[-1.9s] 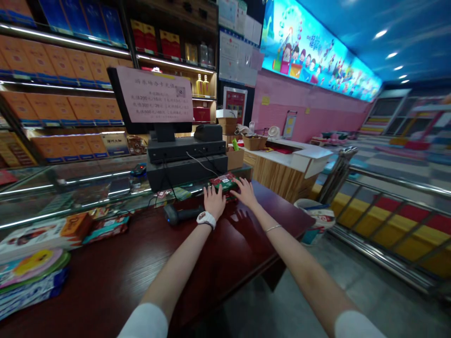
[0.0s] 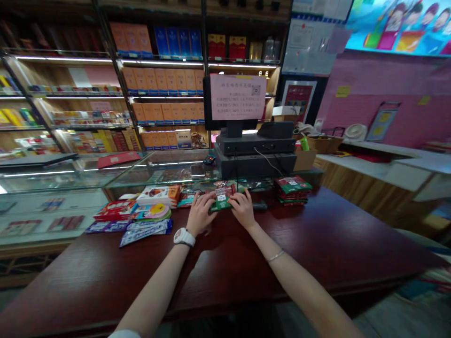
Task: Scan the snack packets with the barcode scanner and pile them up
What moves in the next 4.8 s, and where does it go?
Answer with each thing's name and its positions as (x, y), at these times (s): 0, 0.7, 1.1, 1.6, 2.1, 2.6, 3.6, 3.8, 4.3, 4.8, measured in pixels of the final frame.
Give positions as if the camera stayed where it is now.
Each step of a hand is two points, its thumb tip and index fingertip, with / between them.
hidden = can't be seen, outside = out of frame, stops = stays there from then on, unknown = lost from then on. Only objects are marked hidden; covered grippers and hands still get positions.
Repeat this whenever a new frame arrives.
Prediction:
red and green snack packet: (223, 196) (220, 203) (218, 201) (216, 200) (218, 199) (221, 203) (221, 207) stops
left hand: (215, 208)/(217, 202) (218, 217)/(215, 202) (216, 213)/(213, 202) (210, 211)/(211, 204) (218, 213)/(213, 204) (217, 206)/(218, 201) (215, 213)/(220, 195) (214, 214)/(218, 201) (215, 218)/(219, 204) (217, 216)/(218, 205)
right hand: (232, 200)/(226, 202) (230, 206)/(225, 209) (230, 206)/(223, 202) (228, 210)/(221, 200) (229, 207)/(222, 201) (230, 203)/(226, 198) (223, 214)/(222, 193) (225, 216)/(221, 196) (225, 217)/(221, 204) (225, 216)/(221, 201)

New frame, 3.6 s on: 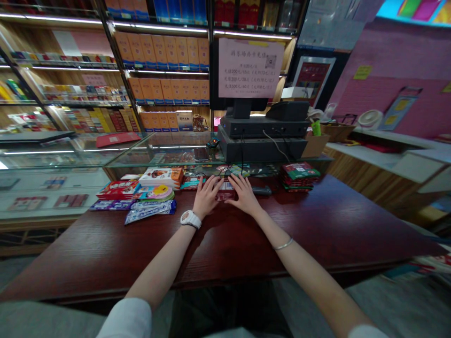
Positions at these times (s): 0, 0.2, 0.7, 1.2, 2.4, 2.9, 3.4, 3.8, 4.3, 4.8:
red and green snack packet: (225, 192) (224, 192) (224, 193) (224, 192) (217, 186) (212, 183) stops
dark handheld barcode scanner: (258, 191) (258, 191) (258, 191) (258, 191) (245, 188) (243, 176) (233, 185) (234, 183) (234, 184) (237, 181)
left hand: (219, 197)/(224, 180) (218, 198)/(222, 185) (219, 202)/(223, 189) (221, 201)/(222, 190) (216, 196)/(215, 187) (212, 194)/(210, 185) stops
right hand: (226, 198)/(227, 178) (229, 201)/(225, 181) (228, 201)/(225, 188) (229, 201)/(225, 186) (250, 195)/(245, 184) (247, 187)/(245, 175) (238, 194)/(235, 180) (240, 192)/(238, 179) (239, 192)/(238, 179) (245, 192)/(242, 173)

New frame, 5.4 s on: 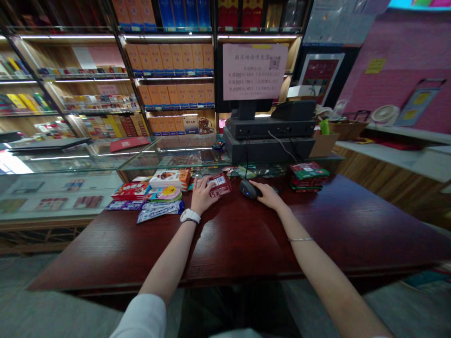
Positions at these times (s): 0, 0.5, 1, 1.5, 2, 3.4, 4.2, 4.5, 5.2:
red and green snack packet: (219, 185) (221, 185) (228, 190) (230, 187) (235, 188) (212, 188) (206, 187) (204, 186) (201, 185)
left hand: (218, 196)/(216, 186) (220, 196)/(218, 186) (229, 201)/(227, 187) (230, 196)/(228, 185) (224, 197)/(237, 184) (208, 200)/(209, 180) (204, 193)/(206, 181) (202, 198)/(203, 188) (206, 202)/(203, 192)
right hand: (258, 196)/(249, 181) (261, 190)/(251, 177) (241, 197)/(231, 187) (242, 192)/(235, 189) (243, 187)/(240, 185) (217, 198)/(214, 185) (208, 194)/(206, 185) (207, 194)/(207, 185) (213, 192)/(207, 188)

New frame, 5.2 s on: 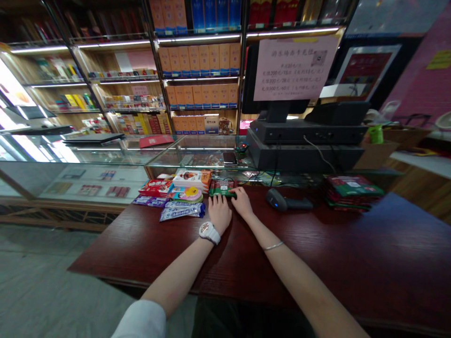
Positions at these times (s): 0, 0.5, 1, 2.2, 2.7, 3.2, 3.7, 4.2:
left hand: (228, 208)/(225, 197) (227, 205)/(223, 194) (226, 202)/(225, 190) (226, 202)/(222, 190) (230, 207)/(233, 192) (287, 210)/(290, 193) (341, 212)/(344, 195) (355, 198)/(348, 182)
right hand: (235, 198)/(229, 193) (235, 202)/(227, 189) (234, 198)/(228, 191) (231, 202)/(227, 188) (240, 210)/(238, 194) (304, 209)/(302, 192) (366, 210)/(366, 193) (358, 198)/(365, 182)

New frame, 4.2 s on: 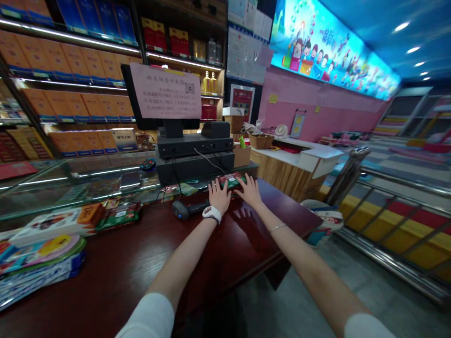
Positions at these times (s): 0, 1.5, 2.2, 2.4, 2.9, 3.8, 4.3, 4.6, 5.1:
red and green snack packet: (231, 180) (211, 181) (149, 198) (134, 202) (130, 210) (132, 216) (137, 216) stops
left hand: (230, 192)/(226, 181) (207, 191)/(204, 181) (144, 213)/(141, 203) (130, 218)/(126, 208) (126, 224)/(121, 216) (123, 228)/(131, 222) (122, 230)/(130, 212) (126, 231)/(133, 211) (125, 229)/(133, 210)
right hand: (236, 190)/(237, 178) (217, 190)/(217, 183) (156, 208)/(155, 201) (144, 213)/(142, 206) (143, 223)/(138, 214) (145, 218)/(138, 218) (145, 216)/(144, 214) (147, 212)/(147, 211) (139, 222)/(138, 204)

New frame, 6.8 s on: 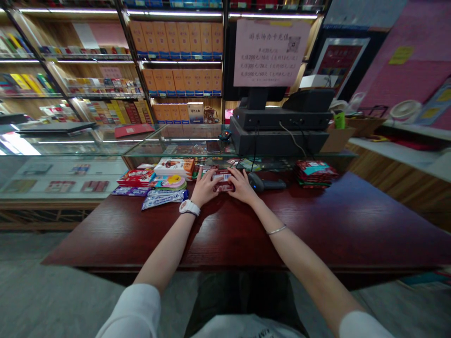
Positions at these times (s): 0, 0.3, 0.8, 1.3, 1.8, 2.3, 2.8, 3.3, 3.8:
dark handheld barcode scanner: (260, 183) (260, 183) (260, 183) (258, 182) (254, 183) (244, 178) (237, 180) stops
right hand: (230, 190)/(227, 185) (230, 186)/(228, 174) (261, 186)/(262, 174) (264, 189)/(260, 177) (258, 189)/(256, 178) (249, 188)/(247, 173) (246, 190)/(240, 178) stops

